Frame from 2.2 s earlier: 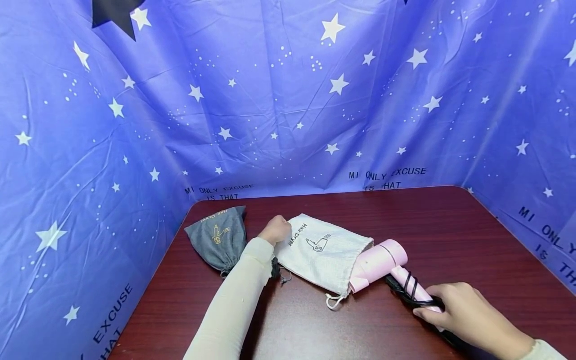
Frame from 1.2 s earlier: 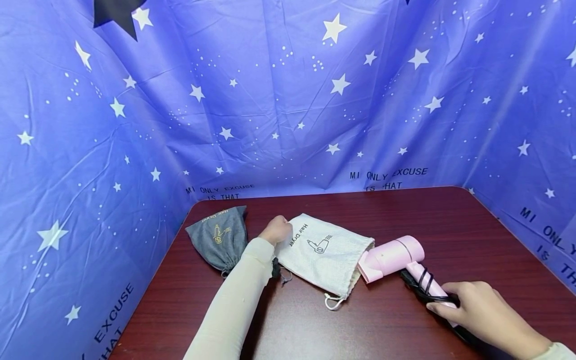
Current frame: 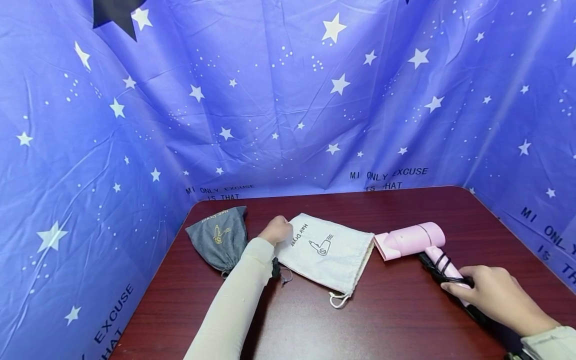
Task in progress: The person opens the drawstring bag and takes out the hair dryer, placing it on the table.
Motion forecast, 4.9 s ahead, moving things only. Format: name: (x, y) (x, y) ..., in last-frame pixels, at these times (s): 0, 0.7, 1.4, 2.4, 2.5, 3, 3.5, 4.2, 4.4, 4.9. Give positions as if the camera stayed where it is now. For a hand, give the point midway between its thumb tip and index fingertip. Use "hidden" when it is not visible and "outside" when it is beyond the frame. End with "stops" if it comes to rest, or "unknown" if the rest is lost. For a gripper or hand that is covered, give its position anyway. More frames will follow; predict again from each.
pink hair dryer: (431, 250) (441, 240) (446, 229) (445, 215) (445, 214) (447, 208) stops
left hand: (293, 230) (293, 230) (293, 230) (295, 229) (296, 229) (296, 228) (297, 228) (301, 232) (302, 232) (315, 255)
right hand: (459, 287) (464, 272) (468, 258) (468, 245) (468, 244) (470, 238) (469, 238) (465, 221) (436, 216) (370, 241)

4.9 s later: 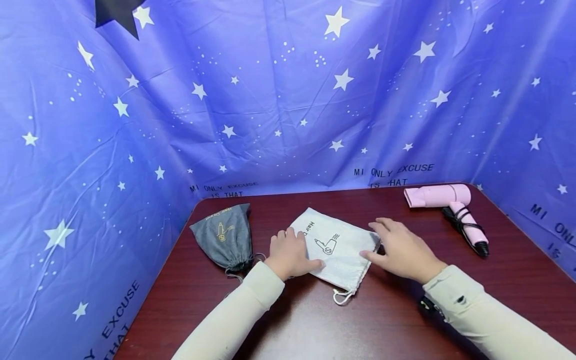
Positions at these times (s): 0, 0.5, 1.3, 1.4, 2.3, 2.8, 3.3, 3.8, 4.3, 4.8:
white drawstring bag: (331, 249) (333, 248) (348, 245) (353, 245) (378, 241) (389, 239) (400, 238) stops
left hand: (318, 253) (323, 259) (340, 255) (344, 254) (369, 253) (379, 251) (388, 248) (393, 246) (396, 243) (375, 244)
right hand: (374, 239) (360, 264) (376, 265) (379, 265) (403, 263) (417, 263) (426, 261) (431, 260) (429, 258) (409, 256)

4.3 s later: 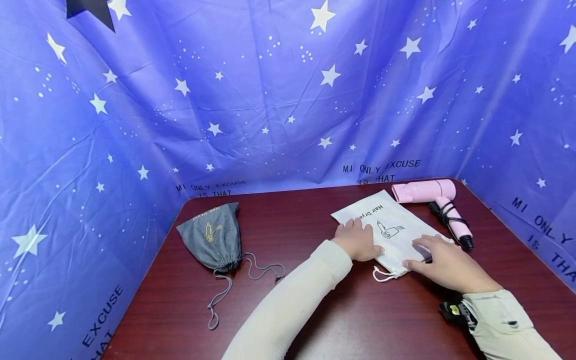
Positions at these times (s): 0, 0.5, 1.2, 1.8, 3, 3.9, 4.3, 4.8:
dark gray drawstring bag: (212, 236) (212, 236) (212, 236) (212, 236) (218, 238) (216, 236) (218, 237) (225, 238)
left hand: (384, 239) (364, 241) (318, 232) (267, 231) (217, 217) (212, 214) (216, 215) (223, 216)
right hand: (416, 254) (397, 252) (339, 248) (302, 252) (243, 260) (230, 271) (234, 272) (244, 274)

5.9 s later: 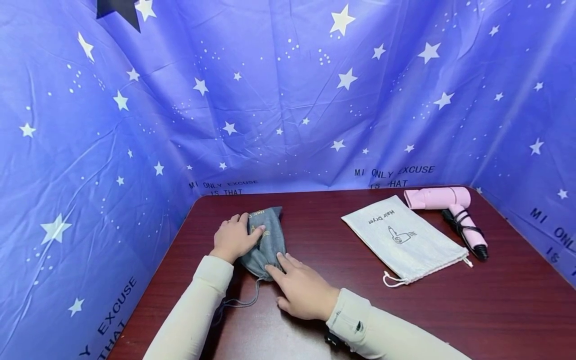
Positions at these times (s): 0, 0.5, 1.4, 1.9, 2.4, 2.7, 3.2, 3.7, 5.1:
dark gray drawstring bag: (260, 242) (272, 246) (296, 258) (300, 261) (302, 261) (301, 259) (300, 258) (300, 254) (298, 245)
left hand: (262, 221) (273, 224) (299, 233) (304, 234) (303, 241) (304, 285) (311, 302) (310, 291) (308, 278)
right hand: (279, 282) (289, 289) (314, 306) (318, 294) (332, 298) (334, 302) (330, 301) (327, 296) (331, 278)

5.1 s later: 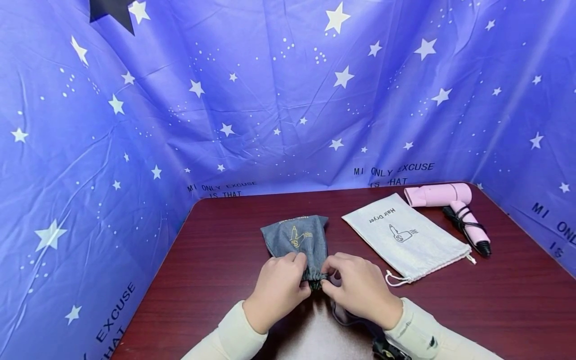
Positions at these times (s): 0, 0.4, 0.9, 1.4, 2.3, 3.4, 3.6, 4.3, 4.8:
left hand: (308, 279) (308, 278) (308, 278) (309, 275) (303, 272) (301, 273) (300, 273) stops
right hand: (332, 279) (335, 277) (337, 277) (330, 276) (343, 267) (346, 265) (348, 265) (351, 260) (354, 257)

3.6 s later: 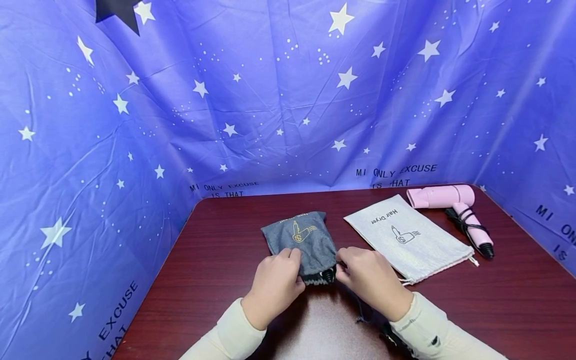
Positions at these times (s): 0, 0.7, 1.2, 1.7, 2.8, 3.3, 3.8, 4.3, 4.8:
left hand: (302, 273) (299, 273) (298, 273) (299, 275) (297, 282) (297, 285) (301, 289) (303, 292) (311, 298)
right hand: (350, 265) (353, 261) (356, 258) (359, 257) (365, 260) (364, 261) (358, 270) (353, 281) (351, 280)

